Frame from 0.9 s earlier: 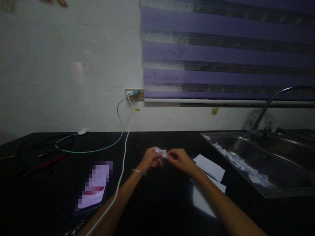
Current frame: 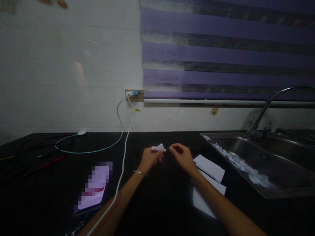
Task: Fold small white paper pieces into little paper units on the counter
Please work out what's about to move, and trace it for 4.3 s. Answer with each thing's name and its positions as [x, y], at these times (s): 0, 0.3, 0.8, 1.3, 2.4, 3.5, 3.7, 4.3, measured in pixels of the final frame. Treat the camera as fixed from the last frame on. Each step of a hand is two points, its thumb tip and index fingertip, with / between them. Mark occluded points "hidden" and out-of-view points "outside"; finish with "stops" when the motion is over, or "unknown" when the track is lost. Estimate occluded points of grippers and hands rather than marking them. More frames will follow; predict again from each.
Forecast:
small folded white paper boat: [159, 148] [160, 148] [162, 148] [160, 149] [167, 169] [165, 156] stops
left hand: [164, 149]/[162, 156] [165, 150]/[163, 156] [166, 149]/[163, 155] [162, 149]/[161, 152] [170, 165]/[167, 170] [166, 153]/[164, 160] [167, 154]/[164, 160] [166, 153]/[167, 159]
right hand: [170, 148]/[169, 149] [168, 151]/[165, 152] [168, 152]/[167, 154] [167, 151]/[165, 153] [169, 163]/[168, 163] [169, 151]/[168, 151] [168, 151]/[166, 152] [166, 153]/[164, 153]

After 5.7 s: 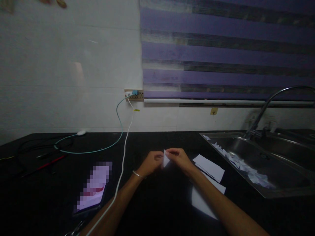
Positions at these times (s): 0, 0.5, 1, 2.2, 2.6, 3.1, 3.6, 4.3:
small folded white paper boat: [166, 159] [164, 153] [165, 157] [165, 153] [162, 154] [163, 158] [163, 158] [164, 151]
left hand: [165, 159]/[166, 162] [165, 156]/[166, 161] [164, 156]/[163, 162] [166, 150]/[168, 161] [164, 153]/[166, 157] [164, 152]/[168, 163] [164, 150]/[166, 162] [164, 152]/[162, 152]
right hand: [165, 153]/[165, 154] [164, 155]/[165, 150] [169, 156]/[166, 152] [166, 154]/[165, 157] [167, 155]/[163, 147] [165, 156]/[165, 155] [165, 160]/[163, 156] [168, 153]/[166, 151]

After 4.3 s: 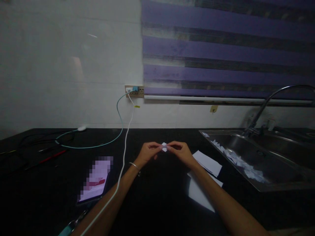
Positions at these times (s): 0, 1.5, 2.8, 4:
left hand: [164, 147]/[162, 148] [165, 146]/[166, 148] [163, 146]/[164, 144] [165, 153]/[165, 160]

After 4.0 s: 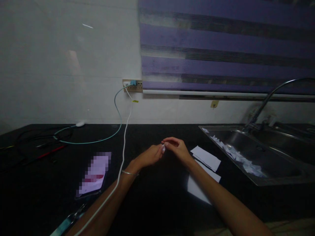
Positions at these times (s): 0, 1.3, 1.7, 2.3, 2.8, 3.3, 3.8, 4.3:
left hand: [164, 148]/[163, 155] [162, 143]/[166, 149] [163, 144]/[165, 150] [162, 142]/[167, 149] [164, 144]/[165, 150] [167, 144]/[168, 151] [167, 154]/[164, 159] [163, 144]/[165, 154]

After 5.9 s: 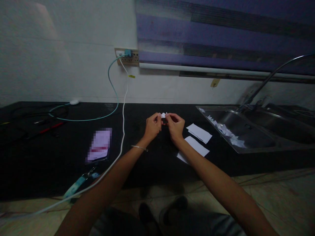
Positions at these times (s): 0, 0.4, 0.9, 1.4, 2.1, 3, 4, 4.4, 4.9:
small folded white paper boat: [163, 116] [156, 117] [157, 116] [157, 117] [160, 118] [161, 120] [157, 120] [160, 119] [161, 120]
left hand: [162, 114]/[163, 121] [153, 110]/[156, 115] [158, 112]/[156, 120] [157, 113]/[156, 120] [159, 120]/[160, 120] [162, 119]/[164, 123] [159, 116]/[156, 128] [161, 119]/[162, 126] [163, 127]/[165, 128]
right hand: [167, 114]/[165, 115] [159, 121]/[160, 123] [159, 122]/[159, 125] [161, 118]/[161, 118] [160, 122]/[159, 123] [161, 123]/[160, 124] [163, 121]/[163, 122] stops

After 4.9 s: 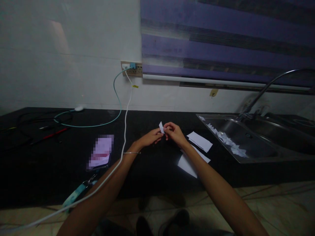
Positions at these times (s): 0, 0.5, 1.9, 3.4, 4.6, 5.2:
small folded white paper boat: [161, 128] [170, 124] [167, 120] stops
white paper sheet: hidden [194, 157] [198, 158] [208, 161] [165, 135] [164, 136]
left hand: [164, 135]/[166, 136] [163, 135]/[164, 137] [165, 137]/[165, 138] [165, 137]/[164, 138] [162, 127]/[164, 134] [164, 135]/[166, 137]
right hand: [164, 129]/[164, 128] [173, 127]/[172, 127] [210, 184]/[198, 166] [215, 168]/[209, 160] [167, 129]/[166, 127] [167, 133]/[166, 127]

